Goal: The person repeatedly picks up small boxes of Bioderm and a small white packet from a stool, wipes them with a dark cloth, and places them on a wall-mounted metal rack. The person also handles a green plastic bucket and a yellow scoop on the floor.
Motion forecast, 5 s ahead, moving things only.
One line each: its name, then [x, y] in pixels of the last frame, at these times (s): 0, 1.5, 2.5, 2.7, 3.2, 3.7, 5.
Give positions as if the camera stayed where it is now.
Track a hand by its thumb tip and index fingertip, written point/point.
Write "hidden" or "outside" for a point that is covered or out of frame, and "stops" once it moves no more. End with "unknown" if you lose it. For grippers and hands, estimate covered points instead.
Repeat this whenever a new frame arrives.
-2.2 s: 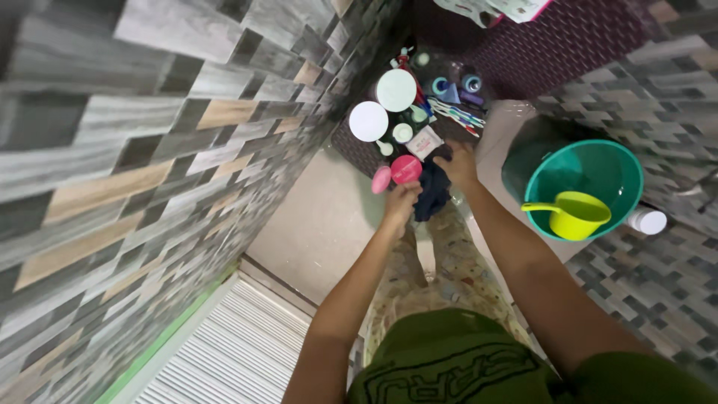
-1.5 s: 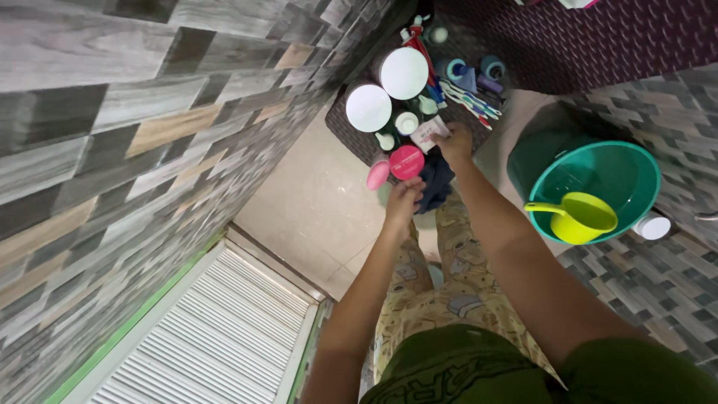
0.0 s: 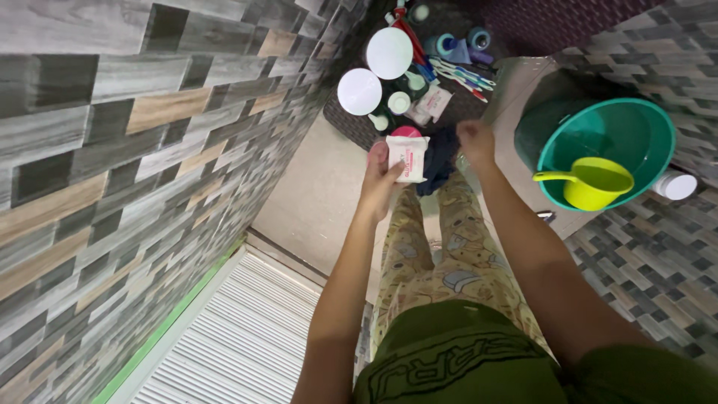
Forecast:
white Milky Gluta soap packet: [407, 158] [454, 208] [479, 280] [484, 273] [471, 280] [465, 306] [464, 288]
dark navy cloth: [440, 157] [502, 220] [465, 347] [498, 338] [431, 354] [461, 368] [447, 396]
left hand: [401, 165]/[389, 142] [428, 248]/[433, 182] [445, 318]/[458, 249] [441, 313]/[457, 250] [432, 320]/[443, 256] [435, 341]/[449, 274] [412, 305]/[445, 248]
right hand: [456, 127]/[456, 126] [535, 256]/[542, 254] [482, 340]/[482, 355] [463, 350]/[454, 365] [457, 349]/[446, 365] [501, 344]/[505, 358] [476, 377]/outside

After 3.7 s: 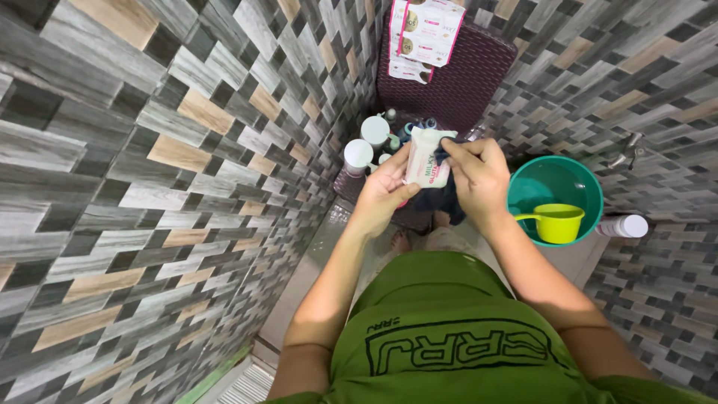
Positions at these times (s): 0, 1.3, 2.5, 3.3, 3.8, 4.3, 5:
white Milky Gluta soap packet: [430, 158] [429, 156] [389, 169] [392, 184] [399, 173] [442, 165] [716, 230]
dark navy cloth: [439, 198] [432, 208] [426, 191] [418, 194] [436, 197] stops
left hand: [420, 189]/[416, 141] [401, 169]/[413, 139] [373, 186]/[372, 158] [381, 197]/[376, 176] [387, 186]/[385, 163] [424, 178]/[427, 157] [666, 236]/[688, 205]
right hand: [450, 159]/[446, 141] [443, 181]/[437, 177] [447, 175]/[445, 168] [418, 197]/[415, 181] [425, 179]/[423, 168] [465, 193]/[475, 167] [691, 267]/outside

